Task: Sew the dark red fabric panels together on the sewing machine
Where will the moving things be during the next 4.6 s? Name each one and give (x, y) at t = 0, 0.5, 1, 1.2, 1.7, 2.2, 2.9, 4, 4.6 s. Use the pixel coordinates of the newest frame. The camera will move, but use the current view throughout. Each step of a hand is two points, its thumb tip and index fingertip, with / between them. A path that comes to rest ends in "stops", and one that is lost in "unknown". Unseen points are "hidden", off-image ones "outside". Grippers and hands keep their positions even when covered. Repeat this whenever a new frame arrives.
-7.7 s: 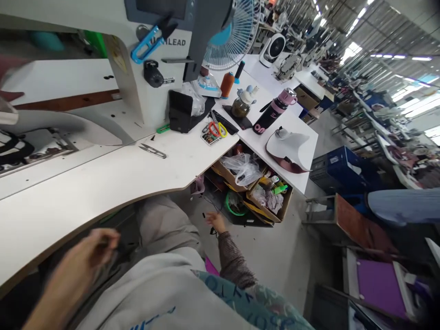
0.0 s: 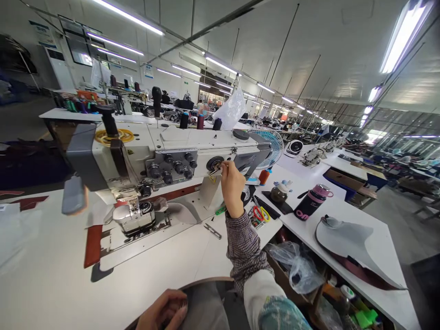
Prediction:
small thread bobbin: hidden hidden (189, 274) (190, 264) (186, 232) (193, 228) (142, 227) (145, 201) hidden
right hand: (220, 167)/(219, 168) (218, 170)/(216, 172) (219, 171)/(217, 173) (220, 170)/(218, 173) (218, 162)/(216, 165) (211, 182)/(209, 175) (162, 244)/(153, 246) (160, 224)/(153, 224) (166, 235)/(158, 232)

